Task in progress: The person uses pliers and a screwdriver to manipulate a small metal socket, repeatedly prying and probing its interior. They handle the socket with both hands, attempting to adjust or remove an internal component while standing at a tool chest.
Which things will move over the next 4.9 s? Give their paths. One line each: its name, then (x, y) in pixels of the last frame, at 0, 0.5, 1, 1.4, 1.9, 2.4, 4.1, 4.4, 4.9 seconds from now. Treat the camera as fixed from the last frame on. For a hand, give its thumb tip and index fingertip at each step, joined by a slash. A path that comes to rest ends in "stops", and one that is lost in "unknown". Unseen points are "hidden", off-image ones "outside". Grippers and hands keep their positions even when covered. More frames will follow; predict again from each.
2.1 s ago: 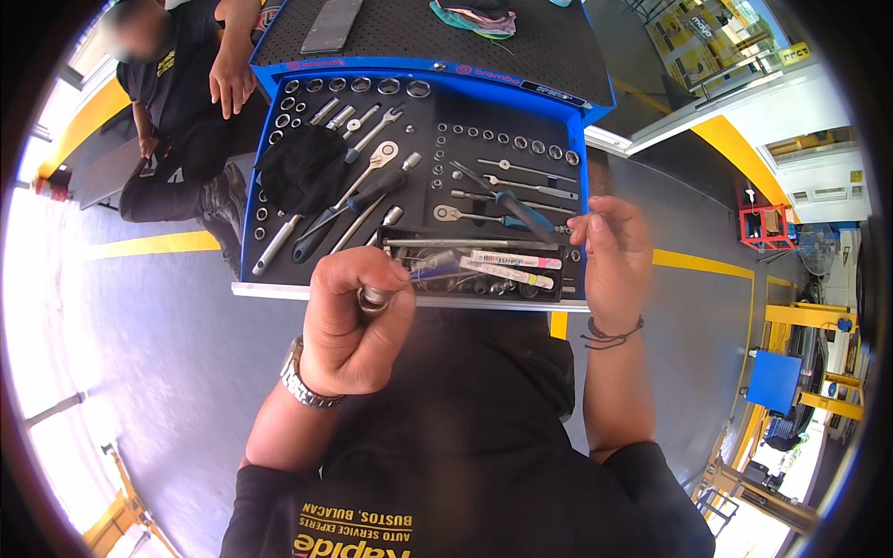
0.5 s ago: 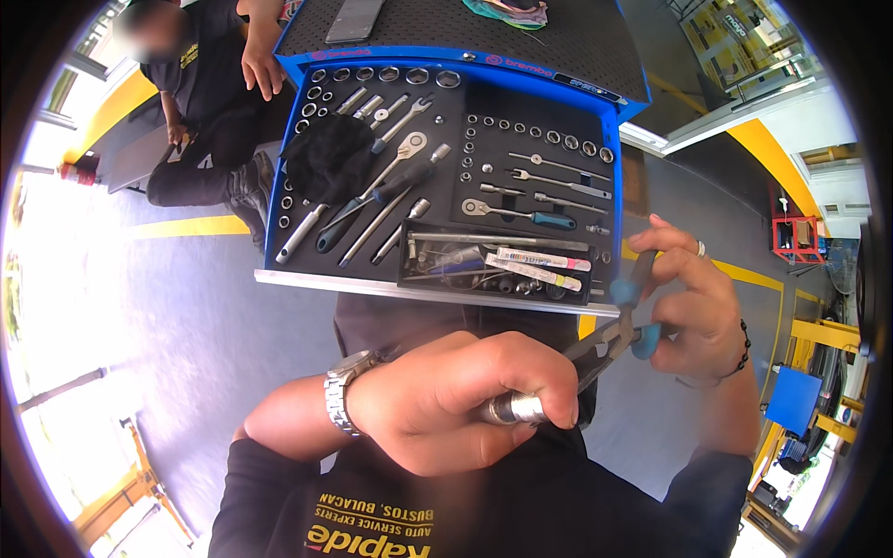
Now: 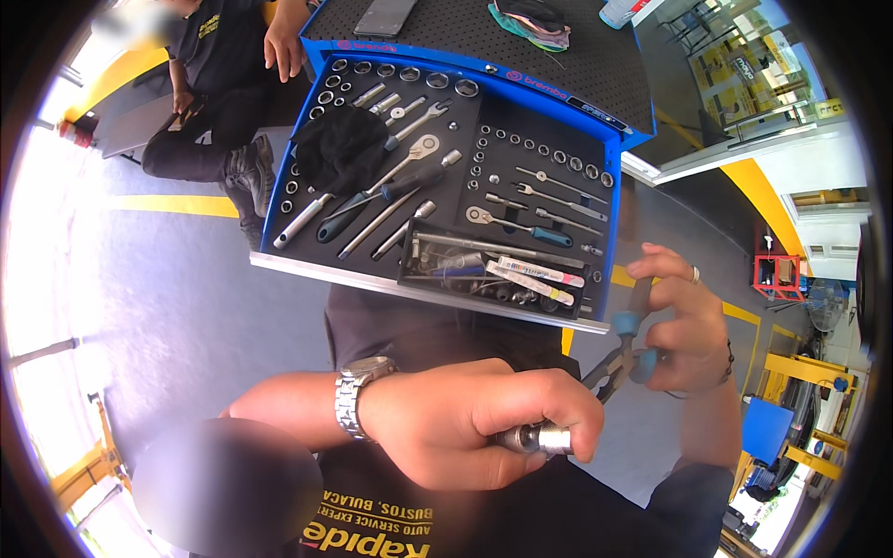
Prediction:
chrome swivel socket: (536, 439) (513, 442) (518, 443) (512, 443) (511, 439) (516, 435) (481, 314) (409, 247) (508, 281)
teal-handled long-nose pliers: (625, 354) (627, 363) (623, 359) (612, 362) (620, 367) (627, 358) (568, 211) (562, 227) (562, 227)
left hand: (536, 463)/(580, 448) (514, 473)/(557, 459) (519, 470)/(563, 456) (516, 470)/(555, 457) (518, 454)/(556, 447) (516, 450)/(563, 439) (495, 325)/(513, 301) (435, 272)/(436, 220) (497, 324)/(532, 231)
right hand: (632, 359)/(654, 347) (652, 362)/(677, 353) (646, 362)/(654, 355) (644, 369)/(649, 357) (649, 383)/(660, 369) (641, 363)/(667, 356) (584, 251)/(596, 244) (568, 247)/(573, 235) (476, 338)/(554, 207)

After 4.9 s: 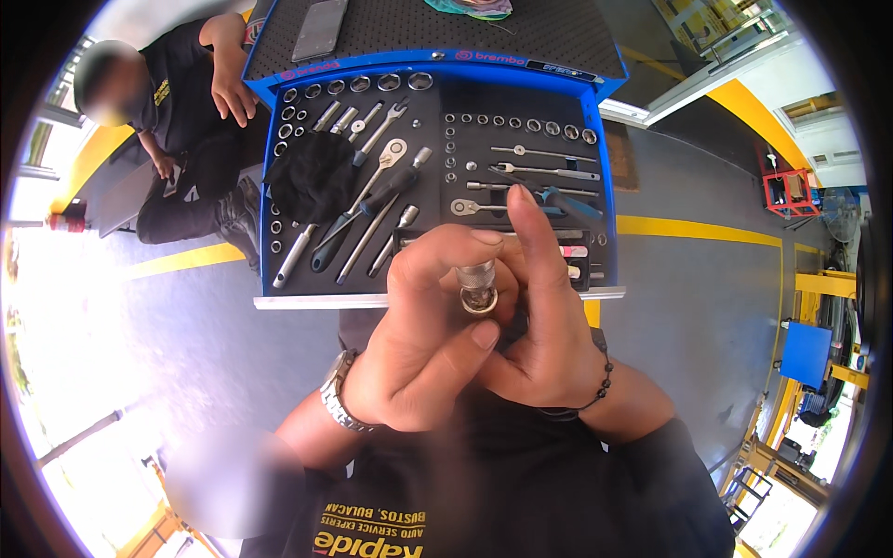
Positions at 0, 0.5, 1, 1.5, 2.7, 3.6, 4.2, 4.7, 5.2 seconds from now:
chrome swivel socket: (477, 289) (524, 285) (546, 292) (571, 300) (565, 307) (576, 278) (570, 262) (541, 294) (525, 339)
black and blue flathead screwdriver: hidden hidden hidden hidden hidden hidden (391, 185) (296, 199) (293, 183)
left hand: (479, 333)/(484, 234) (526, 317)/(557, 266) (531, 302)/(585, 270) (556, 324)/(582, 246) (546, 340)/(524, 307) (358, 244)/(309, 197) (386, 202)/(384, 174) (331, 150)/(302, 93) (226, 42)/(315, 16)
right hand: (466, 348)/(506, 200) (491, 324)/(528, 207) (621, 260)/(502, 198) (616, 237)/(484, 196) (576, 240)/(479, 248) (618, 209)/(529, 239) (592, 217)/(533, 243) (558, 234)/(482, 276) (531, 278)/(421, 297)

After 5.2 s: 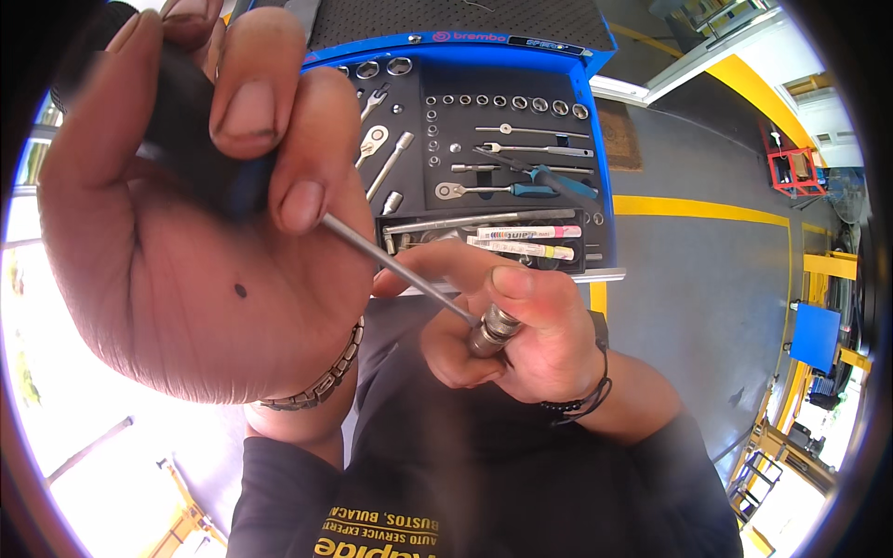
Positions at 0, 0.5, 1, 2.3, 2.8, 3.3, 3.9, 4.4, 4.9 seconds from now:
chrome swivel socket: (494, 329) (497, 338) (481, 337) (473, 341) (525, 287) (536, 284) (519, 269) (457, 289) (440, 295)
black and blue flathead screwdriver: (248, 179) (258, 205) (209, 238) (142, 369) (417, 295) (434, 271) (274, 370) (159, 443) (181, 460)
left hand: (115, 75)/(201, 22) (87, 106)/(169, 61) (58, 166)/(116, 127) unknown
right hand: (494, 260)/(383, 286) (507, 264)/(382, 297) (487, 264)/(368, 308) (476, 272)/(376, 301) (506, 205)/(410, 207) (508, 212)/(432, 208) (493, 186)/(410, 222) (434, 207)/(373, 246) (420, 221)/(364, 264)

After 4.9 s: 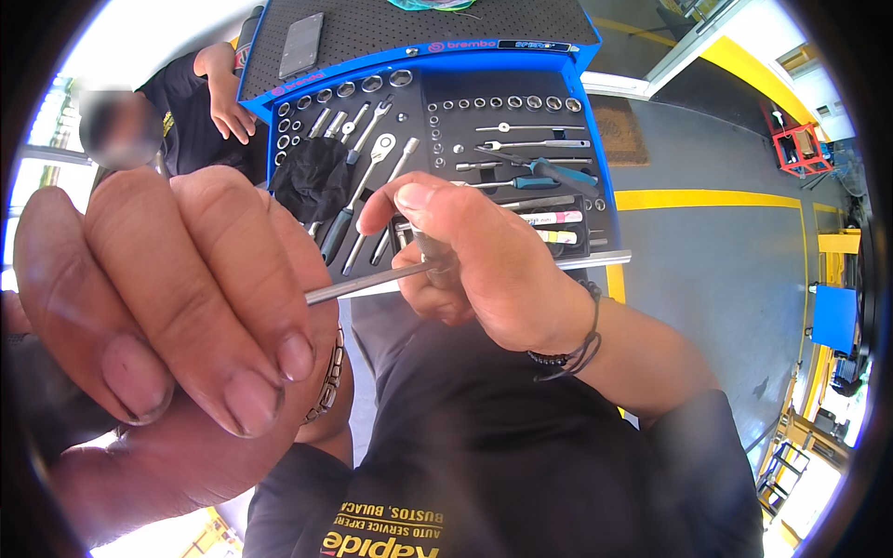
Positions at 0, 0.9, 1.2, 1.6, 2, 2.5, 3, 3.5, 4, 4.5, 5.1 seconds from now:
chrome swivel socket: (437, 254) (462, 251) (467, 245) (505, 310) (476, 342) (456, 345) (450, 341) (476, 400) (455, 430) (463, 467) (476, 491)
black and blue flathead screwdriver: (202, 342) (182, 345) (166, 349) (136, 305) (192, 376) (220, 392) (270, 448) (298, 524) (347, 519) (351, 513) (298, 514)
right hand: (414, 188)/(373, 234) (436, 191)/(405, 211) (441, 183)/(403, 201) (467, 369)/(434, 205) (431, 407)/(413, 226) (413, 386)/(393, 226) (412, 381)/(390, 251) (441, 434)/(429, 344) (432, 449)/(405, 383) (450, 487)/(406, 428) (464, 499)/(429, 467)

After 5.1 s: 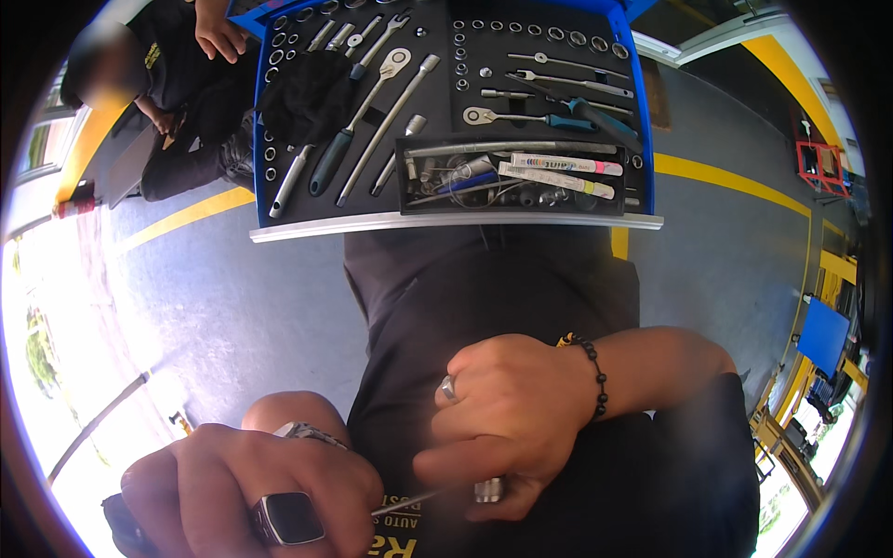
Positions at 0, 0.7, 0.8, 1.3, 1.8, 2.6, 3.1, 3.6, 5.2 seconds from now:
chrome swivel socket: (488, 488) (478, 476) (478, 474) (529, 319) (585, 311) (564, 327) (506, 271) (499, 312) (512, 117)
black and blue flathead screwdriver: (286, 526) (281, 490) (283, 491) (185, 276) (389, 84) (372, 85) stops
left hand: (139, 528)/(194, 541) (126, 491)/(207, 511) (128, 494)/(208, 514) (88, 290)/(109, 227) (402, 89)/(375, 55) (568, 374)/(560, 413) (512, 311)/(503, 274) (490, 374)/(500, 289) (518, 157)/(485, 63)
right hand: (473, 493)/(436, 460) (467, 490)/(415, 441) (466, 488)/(414, 438) (495, 371)/(478, 279) (538, 381)/(541, 226) (523, 389)/(522, 116) (471, 353)/(508, 27) (499, 395)/(523, 18) (580, 77)/(492, 36)

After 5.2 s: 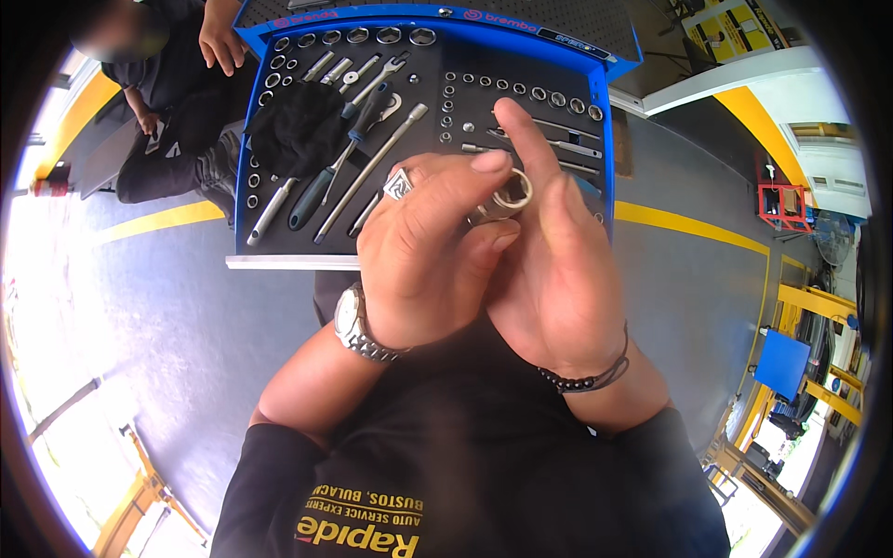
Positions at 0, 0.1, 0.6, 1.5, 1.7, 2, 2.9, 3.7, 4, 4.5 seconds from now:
chrome swivel socket: (505, 198) (449, 178) (429, 205) (411, 265) (405, 269) (404, 277) (381, 210) hidden hidden hidden
teal-handled long-nose pliers: (554, 167) (554, 167) (554, 167) (548, 170) (551, 168) (556, 166) (587, 180) (615, 184) stops
left hand: (502, 228)/(494, 153) (473, 242)/(428, 129) (283, 204)/(501, 201) (322, 243)/(441, 287) (321, 252)/(436, 289) (333, 260)/(435, 297) (342, 184)/(399, 229) (374, 204)/(424, 202) (374, 199)/(425, 198) (374, 196)/(424, 195)
right hand: (569, 171)/(495, 114) (595, 170)/(492, 119) (534, 286)/(552, 232) (559, 193)/(573, 190) (568, 184)/(581, 178) (587, 184)/(600, 172) (601, 222)/(618, 204) (462, 297)/(477, 260) (455, 301)/(467, 268) (434, 291)/(443, 256)

